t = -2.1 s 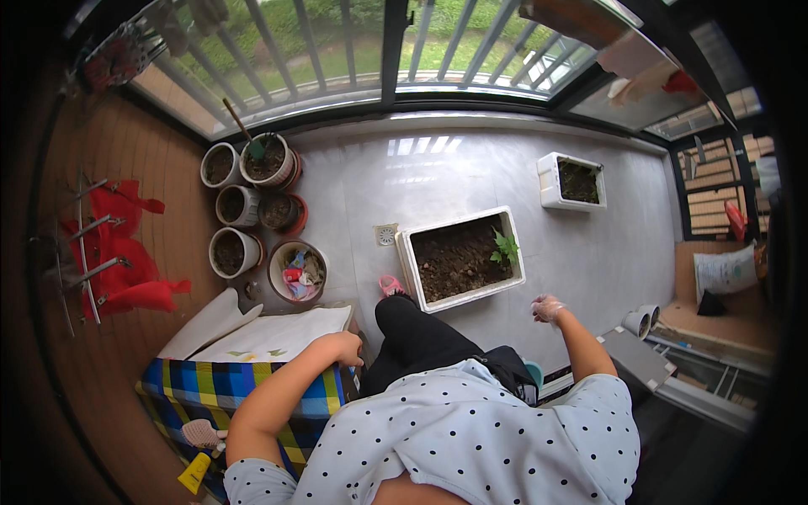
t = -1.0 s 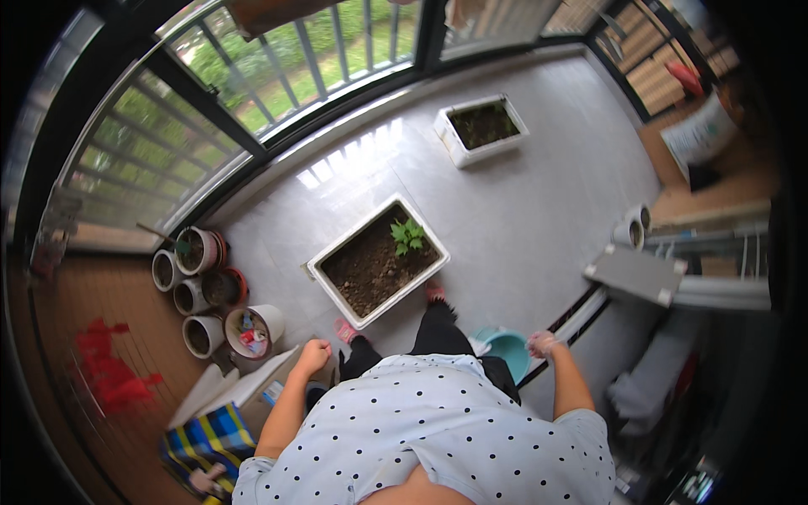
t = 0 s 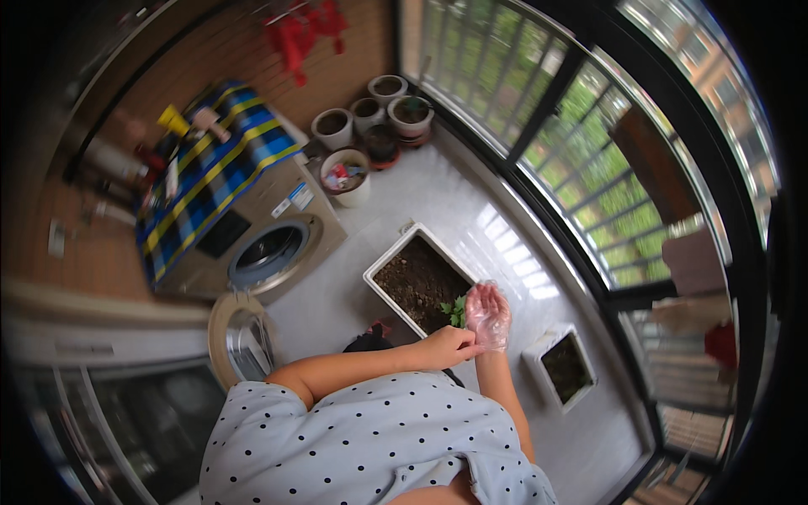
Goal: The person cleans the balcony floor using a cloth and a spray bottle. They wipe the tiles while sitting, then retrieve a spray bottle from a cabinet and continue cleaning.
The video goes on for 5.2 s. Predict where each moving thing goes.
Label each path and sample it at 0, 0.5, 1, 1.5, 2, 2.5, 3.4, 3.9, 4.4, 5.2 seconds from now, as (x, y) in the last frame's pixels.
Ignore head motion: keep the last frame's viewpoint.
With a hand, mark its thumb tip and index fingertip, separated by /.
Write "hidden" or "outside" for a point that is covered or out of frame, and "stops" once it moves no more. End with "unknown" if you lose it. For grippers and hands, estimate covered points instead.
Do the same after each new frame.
white cloth with printed script: (349, 392) (349, 392) (349, 392) (349, 392) (349, 392) (403, 421) (479, 393) (480, 361) (443, 449) outside
left hand: (480, 352)/(467, 357) (496, 410)/(491, 414) (398, 451)/(400, 449) (365, 413)/(365, 412) (345, 402)/(344, 403) (377, 432)/(371, 423) (453, 416)/(434, 388) (493, 419)/(463, 403) (449, 464)/(445, 462) outside
right hand: (496, 288)/(493, 286) (460, 354)/(461, 356) (423, 379)/(422, 379) (446, 398)/(447, 398) (456, 392)/(457, 392) (406, 408)/(400, 411) (521, 351)/(506, 359) (478, 385)/(474, 387) (450, 460)/(426, 452) outside

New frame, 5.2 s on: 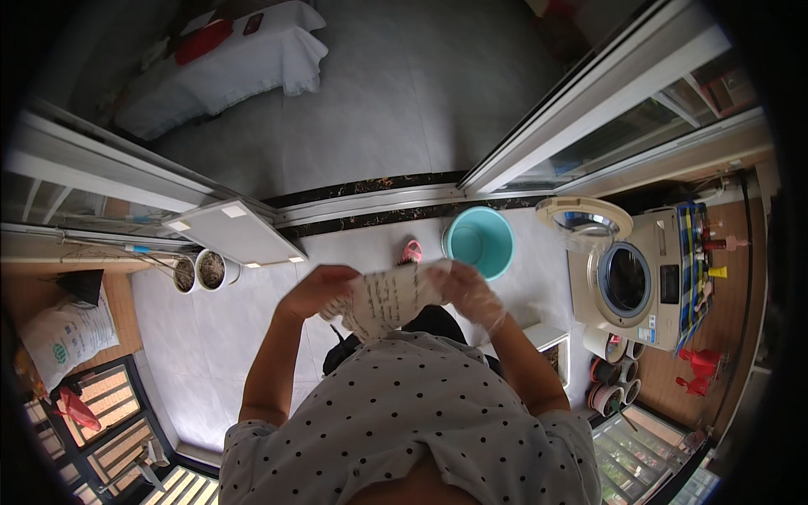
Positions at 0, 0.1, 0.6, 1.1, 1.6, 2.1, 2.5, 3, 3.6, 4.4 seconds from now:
white cloth with printed script: (385, 300) (376, 245) (355, 103) outside outside outside outside outside outside hidden
left hand: (351, 285)/(361, 282) (307, 215)/(351, 217) (323, 96)/(339, 94) outside outside outside outside outside outside outside
right hand: (429, 280)/(426, 271) (444, 213)/(427, 211) (392, 89)/(382, 95) outside outside outside outside outside outside outside

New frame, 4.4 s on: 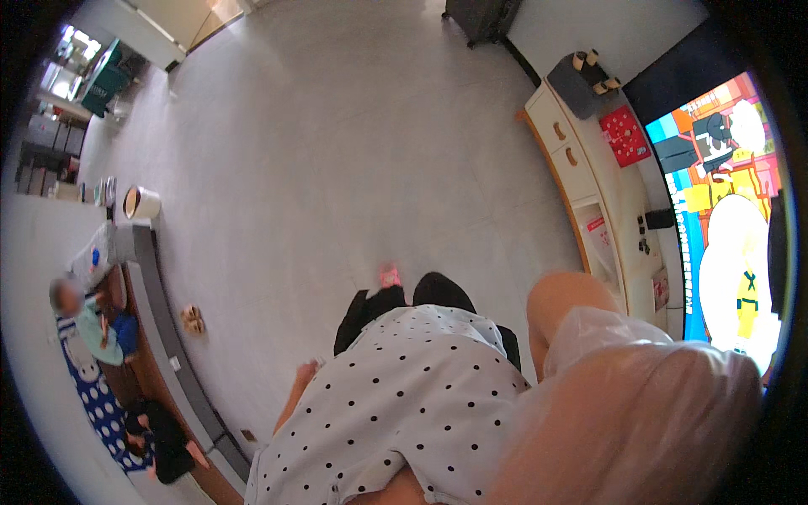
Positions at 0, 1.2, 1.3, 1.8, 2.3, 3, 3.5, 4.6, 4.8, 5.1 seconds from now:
white cloth with printed script: hidden (287, 48) (296, 16) outside outside outside outside outside outside outside
left hand: (313, 353)/(315, 355) (286, 40)/(286, 46) (300, 9)/(300, 14) (332, 4)/(331, 10) outside outside outside outside outside outside

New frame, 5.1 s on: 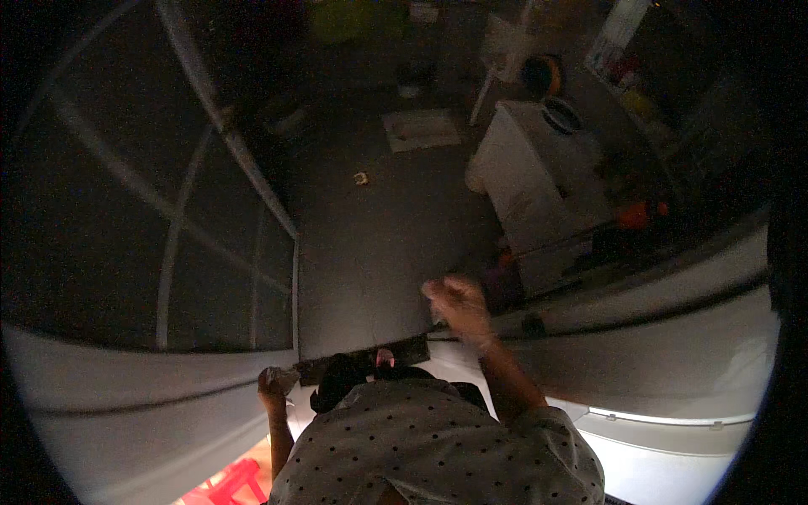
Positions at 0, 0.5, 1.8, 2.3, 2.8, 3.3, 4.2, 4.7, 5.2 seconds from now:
white cloth with printed script: (284, 379) (312, 251) hidden hidden hidden hidden hidden hidden hidden
white vanity cabinet door: (502, 164) (502, 164) (502, 164) (492, 149) (471, 152) (446, 115) (442, 128) (412, 143) (396, 127)
left hand: (278, 377)/(275, 372) (310, 229)/(318, 229) (472, 202)/(488, 203) (489, 194)/(503, 199) (439, 191)/(444, 192) (399, 119)/(403, 124) (390, 121)/(393, 127) (365, 136)/(369, 137) (357, 135)/(361, 130)
right hand: (424, 291)/(436, 307) (453, 206)/(456, 208) (472, 191)/(474, 199) (446, 192)/(447, 202) (445, 197)/(447, 204) (491, 183)/(488, 191) (546, 151)/(549, 157) (518, 168)/(523, 175) (479, 185)/(486, 191)

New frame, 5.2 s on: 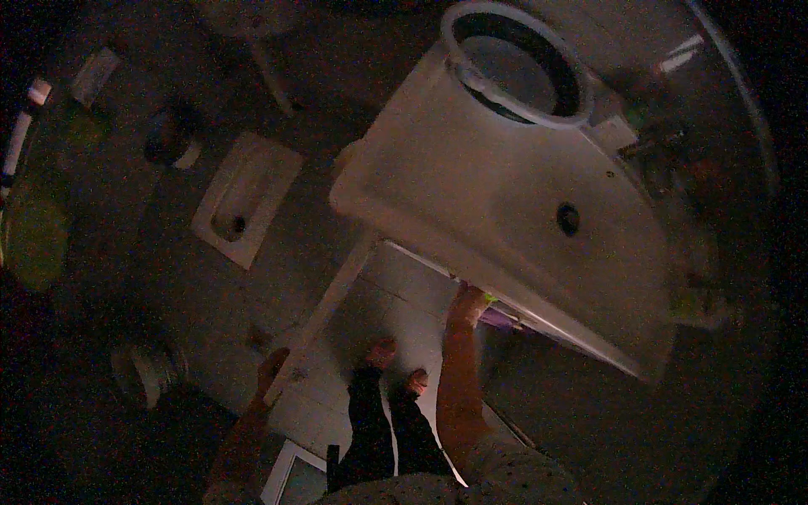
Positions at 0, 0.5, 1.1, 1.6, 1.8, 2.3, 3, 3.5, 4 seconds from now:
white cloth with printed script: hidden hidden (436, 322) (469, 439) (478, 473) outside (595, 483) (628, 423) (674, 391)
spray bottle with green trigger head: (482, 300) (460, 413) (459, 496) outside outside outside outside (662, 466) (677, 438)
white vanity cabinet door: (322, 316) (362, 332) (386, 301) (420, 376) (420, 376) hidden hidden hidden hidden
left hand: (299, 372)/(290, 354) (370, 395)/(373, 385) (432, 308)/(442, 307) (430, 501)/(460, 487) outside outside (602, 481)/(601, 479) (636, 417)/(635, 409) (676, 389)/(675, 385)
right hand: (470, 277)/(477, 270) (463, 415)/(471, 409) (441, 500)/(464, 496) outside outside outside outside (664, 468)/(666, 465) (680, 434)/(681, 434)

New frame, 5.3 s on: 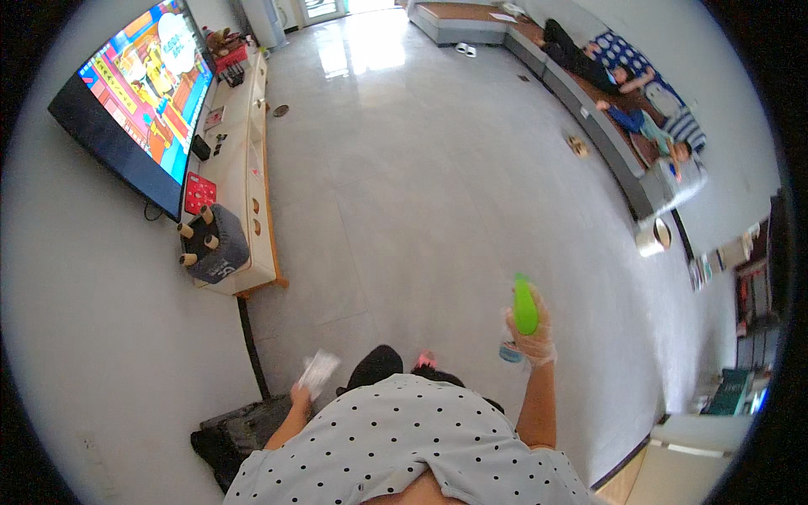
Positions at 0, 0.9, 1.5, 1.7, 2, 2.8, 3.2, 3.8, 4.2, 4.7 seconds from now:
white cloth with printed script: (318, 372) (354, 127) (351, 97) (344, 54) (351, 54) (349, 0) outside outside outside outside
spray bottle with green trigger head: (519, 326) (473, 60) (432, 9) outside outside outside outside outside outside outside
left hand: (307, 381)/(307, 380) (342, 133)/(342, 135) (344, 94)/(345, 98) (341, 54)/(341, 57) (345, 54)/(345, 57) outside/(346, 1) outside outside outside outside
right hand: (508, 314)/(523, 287) (468, 54)/(472, 50) (432, 6)/(435, 3) outside outside outside outside outside outside outside

